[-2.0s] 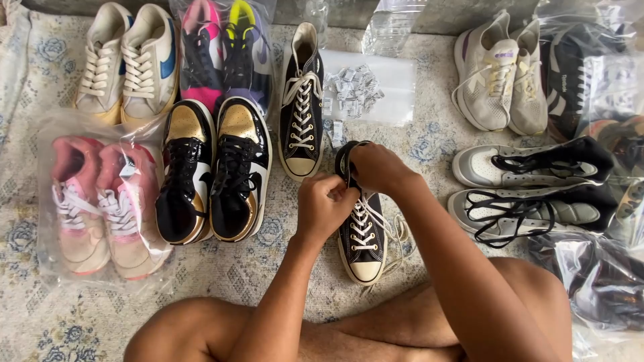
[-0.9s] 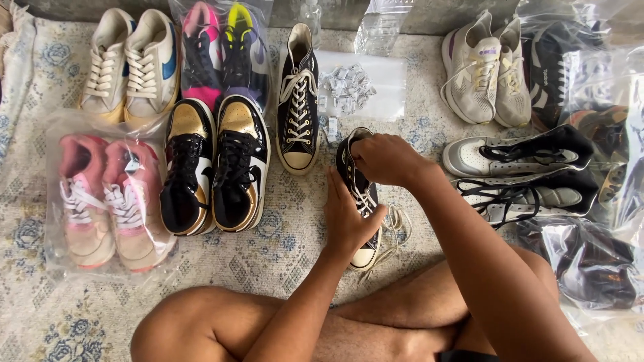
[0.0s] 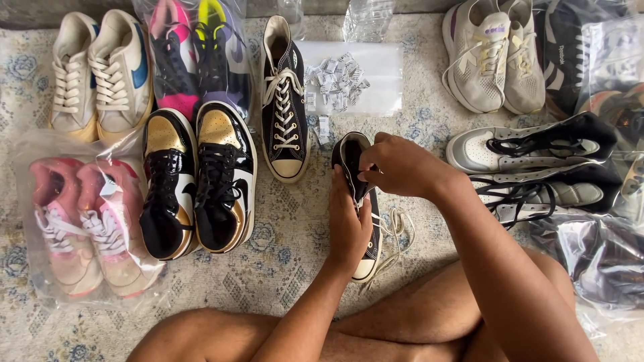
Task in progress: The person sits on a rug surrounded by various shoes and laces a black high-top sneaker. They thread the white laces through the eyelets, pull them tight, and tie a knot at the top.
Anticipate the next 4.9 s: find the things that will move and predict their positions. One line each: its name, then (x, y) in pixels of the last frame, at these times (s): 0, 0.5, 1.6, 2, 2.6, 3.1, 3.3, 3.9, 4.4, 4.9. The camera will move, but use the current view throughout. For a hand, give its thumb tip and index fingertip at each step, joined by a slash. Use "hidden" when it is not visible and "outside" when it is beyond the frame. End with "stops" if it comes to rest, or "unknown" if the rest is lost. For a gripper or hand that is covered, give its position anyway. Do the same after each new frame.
black canvas high-top sneaker: (358, 209) (360, 206) (379, 225) (372, 230) (363, 231) stops
left hand: (369, 196)/(342, 170) (374, 191)/(345, 166) (382, 211)/(385, 203) (379, 217)/(374, 220) (364, 207)/(371, 179) (373, 206)/(368, 195) (368, 200)/(370, 197) (365, 202)/(364, 200) (369, 206)/(363, 205) (369, 205)/(364, 207)
right hand: (366, 175)/(364, 174) (366, 182)/(369, 183) (386, 208)/(413, 143) (382, 207)/(389, 191) (382, 207)/(388, 194) (380, 205)/(383, 191) (379, 207)/(379, 183) (382, 206)/(381, 197) (382, 206)/(382, 198) (390, 197)/(386, 191)

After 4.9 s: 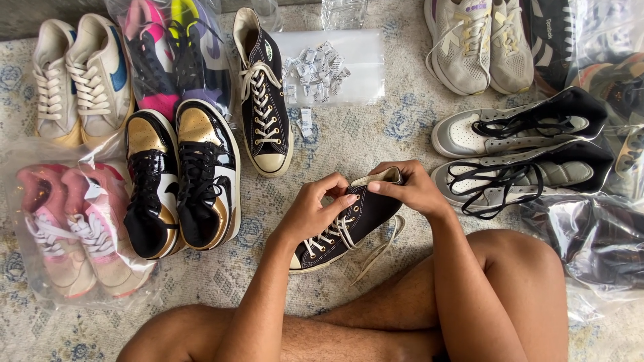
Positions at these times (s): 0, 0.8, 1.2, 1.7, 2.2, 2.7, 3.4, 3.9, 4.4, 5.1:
black canvas high-top sneaker: (349, 224) (349, 217) (349, 217) (349, 215) (369, 184) (363, 228) (360, 203) (351, 203) (359, 175) (342, 170)
left hand: (352, 198)/(347, 201) (349, 191)/(341, 195) (351, 191)/(345, 182) (348, 186)/(346, 193) (367, 195)/(362, 196) (372, 212)/(374, 200) (324, 165)/(324, 137) (309, 157)/(322, 132) (338, 160)/(346, 150) (343, 152)/(298, 132)
right hand: (374, 190)/(371, 183) (382, 163)/(383, 164) (381, 160)/(380, 163) (379, 157)/(377, 159) (390, 161)/(390, 138) (383, 173)/(353, 173) (372, 171)/(349, 168) (355, 166)/(352, 142) (369, 145)/(374, 117) (361, 172)/(357, 142)

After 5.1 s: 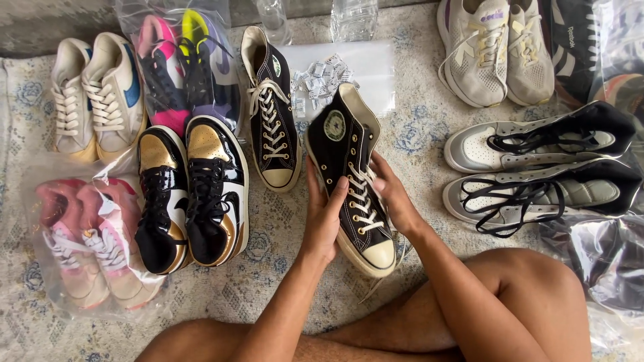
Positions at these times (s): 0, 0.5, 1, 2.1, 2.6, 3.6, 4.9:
black canvas high-top sneaker: (352, 183) (343, 165) (349, 165) (355, 162) (349, 163) (354, 183) (367, 182)
white shoelace: (363, 201) (363, 201) (363, 201) (363, 201) (363, 201) (345, 322) outside
left hand: (352, 167)/(309, 144) (337, 171)/(297, 146) (350, 175)/(303, 150) (349, 177)/(330, 148) (360, 190)/(329, 151) (361, 219)/(330, 189) (389, 253)/(380, 212)
right hand: (371, 185)/(370, 152) (346, 218)/(347, 198) (356, 215)/(353, 201) (334, 203)/(369, 163) (341, 203)/(370, 160) (377, 248)/(384, 242) (415, 307)/(404, 312)

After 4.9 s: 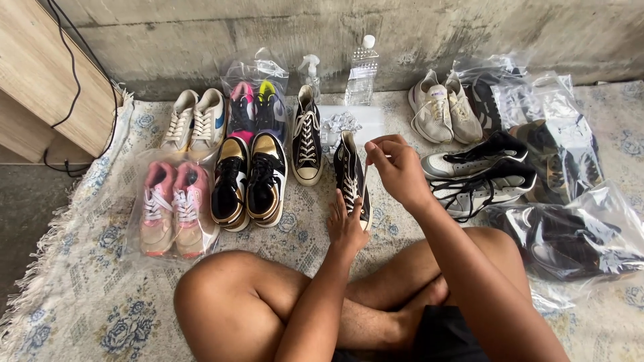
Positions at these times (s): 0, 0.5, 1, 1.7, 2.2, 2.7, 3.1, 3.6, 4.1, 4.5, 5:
white shoelace: (351, 189) (336, 163) (331, 176) (335, 166) (335, 168) (332, 170) (328, 156) (321, 142) (303, 122) (292, 111) (327, 169)
left hand: (366, 231)/(359, 200) (365, 217)/(355, 198) (347, 209)/(346, 207) (337, 185)/(332, 191) (328, 180)/(333, 188) (322, 174)/(326, 181) (302, 154)/(313, 161) (214, 149)/(231, 151) (187, 175)/(205, 189) (230, 196)/(239, 201) (320, 203)/(306, 194)
right hand: (370, 146)/(367, 164) (330, 119)/(326, 139) (347, 167)/(352, 173) (338, 199)/(336, 200) (340, 199)/(337, 204) (345, 204)/(341, 208) (371, 171)/(362, 183) (421, 138)/(407, 154) (454, 164)/(439, 195) (467, 159)/(438, 197) (352, 208)/(364, 209)

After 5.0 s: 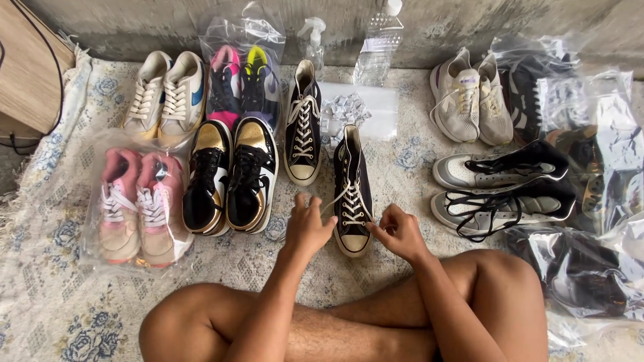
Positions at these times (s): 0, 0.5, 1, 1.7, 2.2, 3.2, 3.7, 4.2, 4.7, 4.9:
white shoelace: (352, 199) (353, 206) (354, 202) (351, 203) (353, 200) (355, 199) (356, 205) (356, 206) (353, 213) (353, 215)
left hand: (335, 220)/(319, 205) (346, 203)/(342, 202) (355, 217)/(354, 219) (345, 207)/(342, 210) (352, 221)/(351, 219) (358, 230)/(356, 228) (348, 211)/(345, 214) (359, 211)/(345, 213) (350, 196)/(358, 207) (347, 194)/(360, 201)
right hand: (371, 226)/(385, 228) (361, 213)/(364, 211) (362, 214)/(367, 214) (357, 212)/(362, 214) (362, 210)/(361, 204) (360, 211)/(360, 210) (356, 222)/(358, 227) (350, 240)/(359, 248) (345, 256)/(353, 265) (350, 258)/(358, 270)

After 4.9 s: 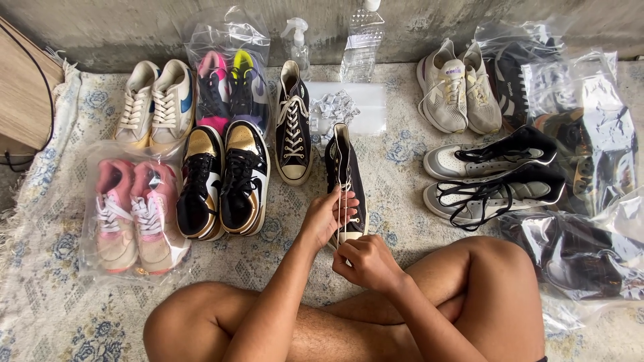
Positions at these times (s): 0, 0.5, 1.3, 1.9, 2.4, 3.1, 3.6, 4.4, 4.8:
white shoelace: (343, 208) (343, 214) (353, 217) (355, 209) (358, 199) (343, 203) (341, 200) (341, 185) (339, 182)
left hand: (336, 187)/(350, 194) (341, 192)/(348, 196) (352, 200)/(351, 207) (359, 204)/(357, 208) (355, 203)/(359, 206) (345, 198)/(336, 194) (342, 205)/(344, 209) (292, 176)/(296, 188) (213, 161)/(223, 178)
right hand: (341, 252)/(350, 263) (338, 260)/(351, 271) (359, 249)/(376, 264) (363, 237)/(373, 251) (386, 165)/(397, 188) (336, 174)/(346, 193) (345, 194)/(345, 197) (409, 187)/(401, 194) (476, 190)/(457, 184)

